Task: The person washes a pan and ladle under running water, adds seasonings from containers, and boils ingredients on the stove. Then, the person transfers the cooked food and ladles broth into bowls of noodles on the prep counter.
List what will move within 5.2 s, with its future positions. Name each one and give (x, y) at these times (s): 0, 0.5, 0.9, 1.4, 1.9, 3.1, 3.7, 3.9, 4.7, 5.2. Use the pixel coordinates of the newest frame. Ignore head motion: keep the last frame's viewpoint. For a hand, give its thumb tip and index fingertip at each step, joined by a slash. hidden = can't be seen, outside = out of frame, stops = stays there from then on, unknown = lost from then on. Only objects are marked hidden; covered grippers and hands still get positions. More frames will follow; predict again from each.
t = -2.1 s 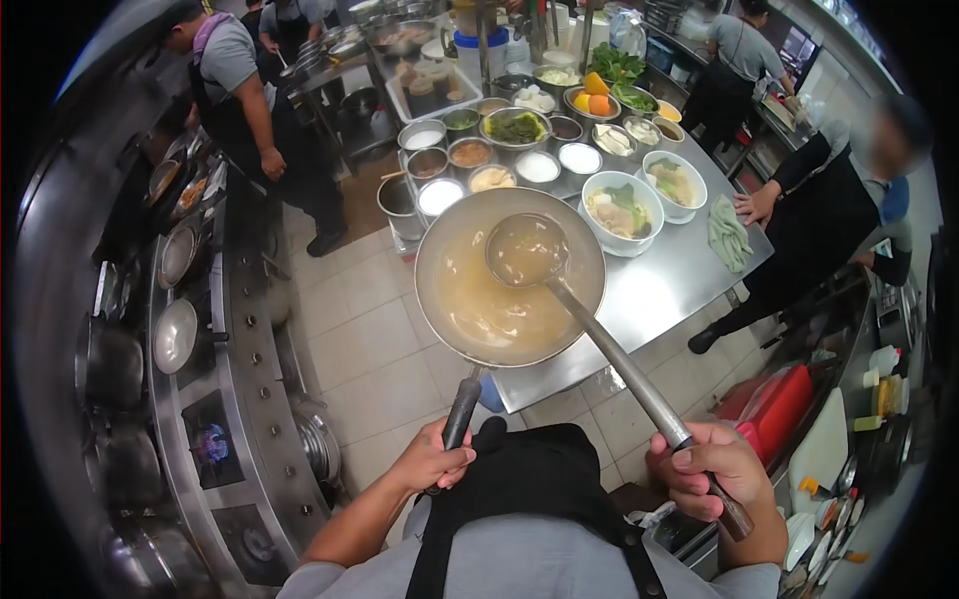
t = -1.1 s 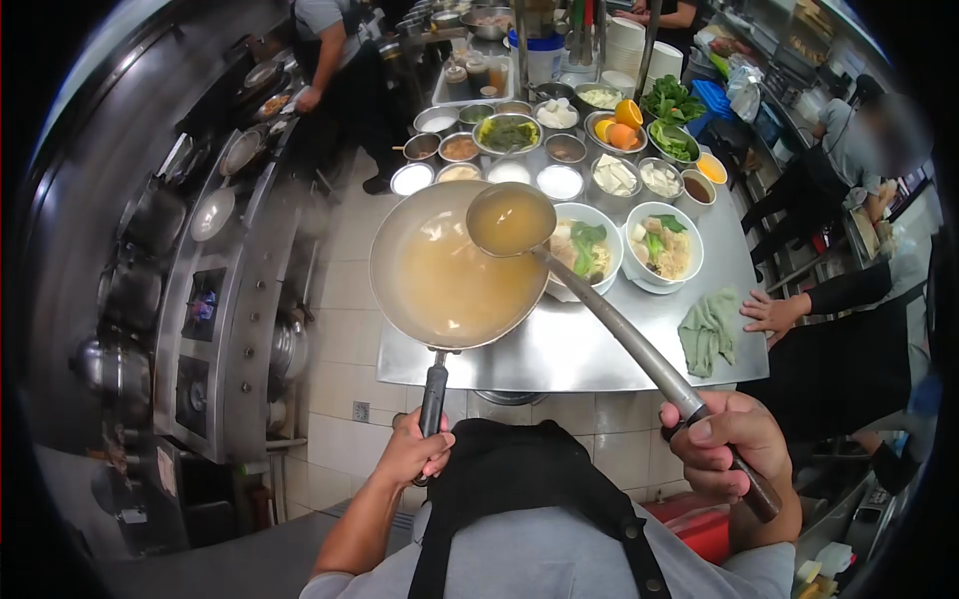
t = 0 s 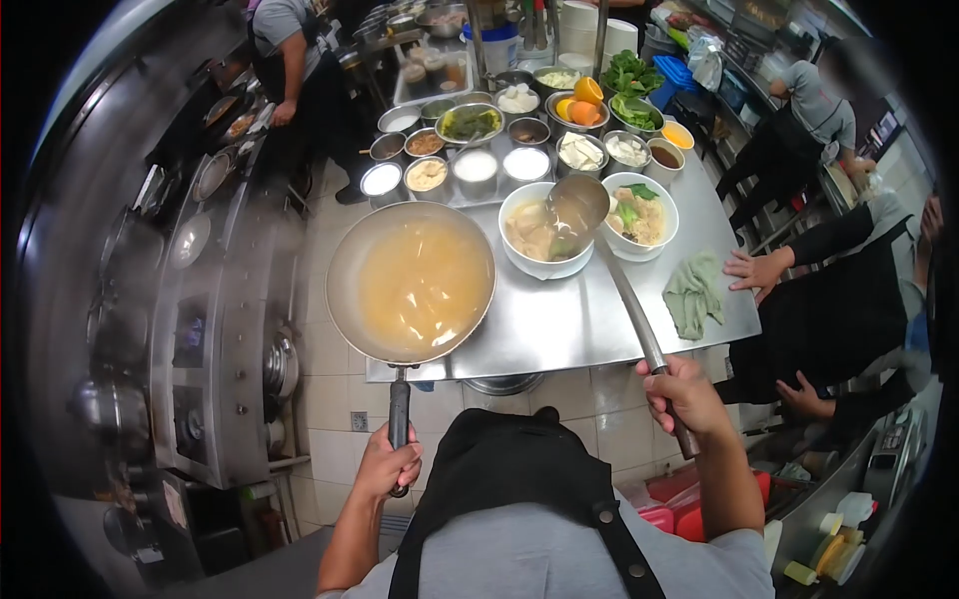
frying pan with black handle: (411, 283) (416, 284) (421, 283) (440, 278) (455, 268) (427, 285) (452, 276) (475, 273) (592, 230) (588, 234)
long steel ladle with wooden grip: (623, 289) (541, 303) (510, 344) (539, 321) (610, 277) (629, 288) (556, 318) (585, 339) (747, 262) (769, 240)
left hand: (419, 449)/(410, 439) (404, 445)/(396, 435) (419, 446)/(409, 436) (460, 447)/(448, 438) (484, 441)/(472, 430) (443, 455)/(432, 443) (457, 452)/(446, 442) (471, 452)/(461, 440) (590, 413)/(578, 402) (595, 417)/(582, 406)
right hand: (648, 382)/(641, 375) (580, 436)/(588, 425) (572, 442)/(563, 433) (647, 408)/(623, 404) (728, 360)/(700, 358) (651, 394)/(649, 384) (622, 432)/(617, 418) (672, 433)/(651, 423) (823, 343)/(803, 340) (818, 300)/(803, 295)

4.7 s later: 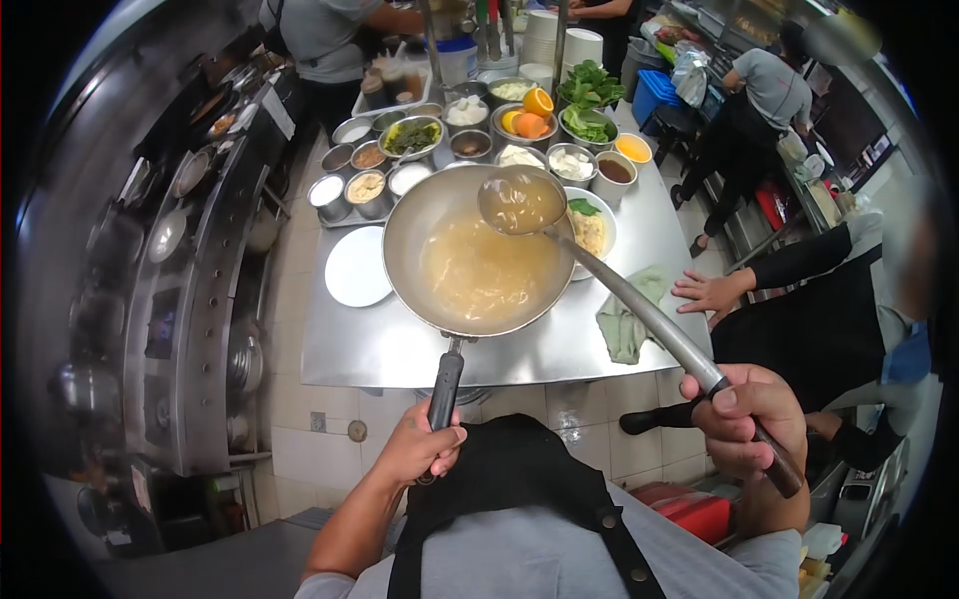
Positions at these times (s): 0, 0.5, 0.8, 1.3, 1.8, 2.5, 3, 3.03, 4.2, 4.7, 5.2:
frying pan with black handle: (479, 250) (480, 254) (450, 258) (412, 266) (403, 266) (443, 257) (465, 243) (463, 243) (389, 262) (406, 258) (441, 248)
long steel ladle with wooden grip: (623, 291) (684, 263) (659, 280) (618, 297) (518, 315) (540, 325) (662, 260) (666, 260) (590, 279) (517, 338) (561, 320)
left hand: (465, 436)/(454, 423) (471, 441)/(458, 428) (443, 448)/(434, 435) (395, 451)/(385, 439) (383, 445)/(375, 432) (430, 437)/(421, 427) (453, 430)/(442, 417) (451, 431)/(440, 418) (370, 442)/(361, 431) (377, 434)/(368, 421) (416, 428)/(405, 415)
right hand: (729, 396)/(697, 390) (747, 335)/(726, 329) (697, 342)/(684, 340) (620, 404)/(627, 394) (564, 452)/(565, 433) (662, 440)/(622, 434) (754, 356)/(722, 348) (752, 353)/(721, 344) (602, 426)/(606, 407) (570, 462)/(562, 447) (671, 442)/(634, 429)

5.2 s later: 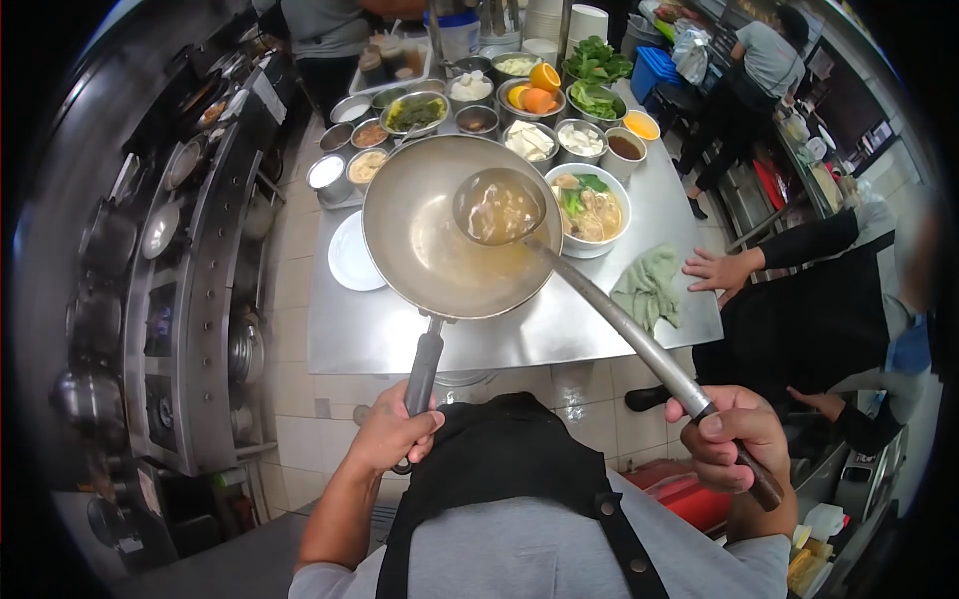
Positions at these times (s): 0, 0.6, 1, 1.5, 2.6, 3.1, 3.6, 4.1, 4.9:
frying pan with black handle: (462, 228) (480, 223) (440, 228) (410, 232) (468, 221) (433, 232) (356, 259) (332, 284) (204, 327)
long steel ladle with wooden grip: (602, 304) (690, 255) (671, 270) (627, 254) (656, 263) (686, 261) (687, 264) (664, 249) (520, 303)
left hand: (441, 419)/(429, 406) (465, 419)/(452, 408) (431, 429)/(420, 418) (393, 426)/(383, 415) (453, 414)/(441, 405) (442, 434)/(431, 424) (398, 448)/(389, 443) (385, 456)/(378, 452) (266, 450)/(260, 441)
right hand: (713, 427)/(677, 414) (757, 336)/(731, 327) (694, 346)/(682, 340) (639, 400)/(642, 386) (760, 380)/(727, 373) (724, 336)/(708, 329) (710, 345)/(698, 336) (712, 337)/(693, 328) (529, 379)/(538, 355)

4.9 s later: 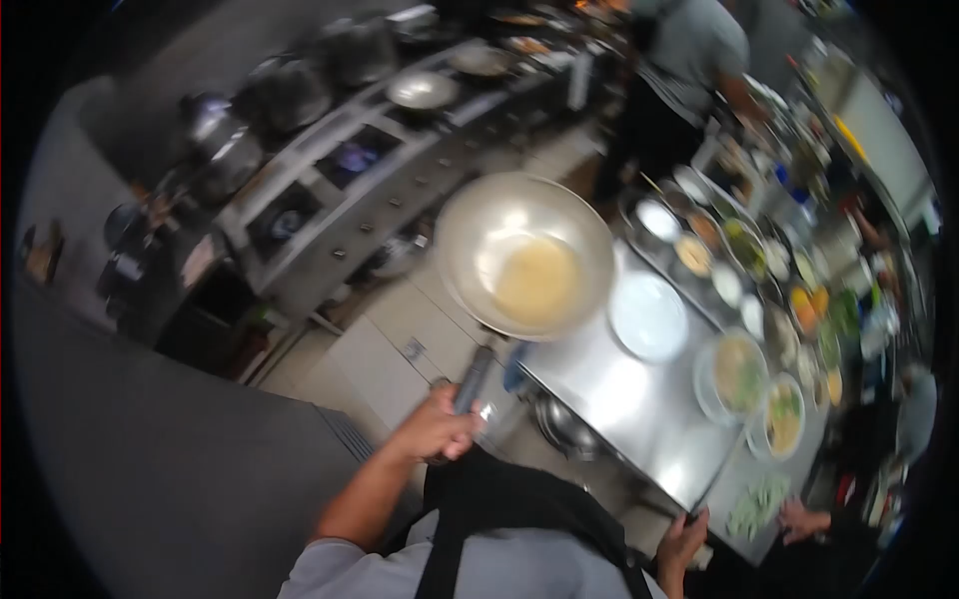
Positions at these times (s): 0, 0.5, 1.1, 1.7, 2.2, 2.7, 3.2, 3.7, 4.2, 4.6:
frying pan with black handle: (524, 258) (358, 158) (305, 46) outside outside outside outside (353, 104) (347, 134) (351, 129)
long steel ladle with wooden grip: (725, 461) (590, 210) (488, 114) (517, 79) (516, 46) (476, 23) outside (356, 10) hidden hidden
left hand: (481, 425)/(474, 408) (334, 281)/(330, 278) (291, 100)/(290, 102) (332, 8)/(326, 8) (343, 11)/(343, 10) (347, 19)/(342, 22) (365, 29)/(362, 30) (399, 118)/(394, 121) (369, 160)/(367, 161) (375, 160)/(375, 161)
right hand: (685, 514)/(703, 502) (548, 300)/(556, 292) (473, 161)/(477, 164) (493, 117)/(499, 120) (495, 79)/(498, 80) (486, 43)/(486, 45) (427, 3)/(429, 3) (370, 13)/(369, 11) (392, 121)/(399, 126) (413, 209)/(417, 212)

